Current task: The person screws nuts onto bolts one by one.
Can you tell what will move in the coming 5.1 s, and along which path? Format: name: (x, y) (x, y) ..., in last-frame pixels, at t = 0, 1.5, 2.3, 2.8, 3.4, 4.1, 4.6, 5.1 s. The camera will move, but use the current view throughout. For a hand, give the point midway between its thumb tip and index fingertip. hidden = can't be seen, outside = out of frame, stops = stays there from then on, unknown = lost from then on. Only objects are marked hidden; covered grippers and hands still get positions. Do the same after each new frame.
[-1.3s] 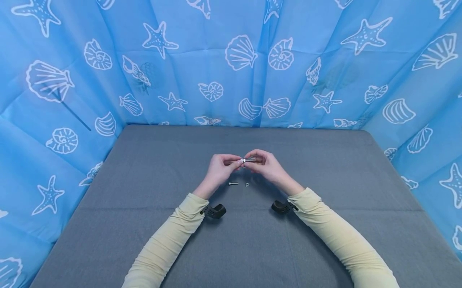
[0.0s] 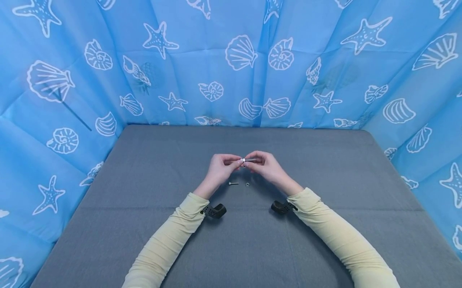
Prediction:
large silver bolt: (249, 160) (258, 154) (258, 155) stops
large silver hex nut: (244, 160) (255, 153) stops
left hand: (247, 160) (259, 152) (257, 153) (257, 152) (235, 148) (231, 161) (233, 165) (233, 166)
right hand: (249, 162) (268, 154) (268, 154) (271, 152) (263, 153) (250, 164) (248, 167) (249, 168)

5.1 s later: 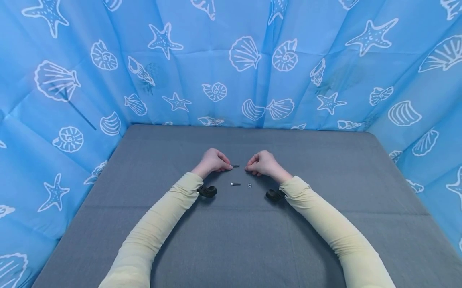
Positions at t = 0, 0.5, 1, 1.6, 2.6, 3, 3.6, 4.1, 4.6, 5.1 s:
medium silver bolt: (235, 166) (234, 164) (244, 156) (248, 156) stops
medium silver hex nut: (246, 168) (250, 164) (251, 155) (254, 154) stops
left hand: (235, 166) (236, 165) (244, 158) (248, 157) stops
right hand: (251, 169) (255, 162) (257, 156) (259, 154) stops

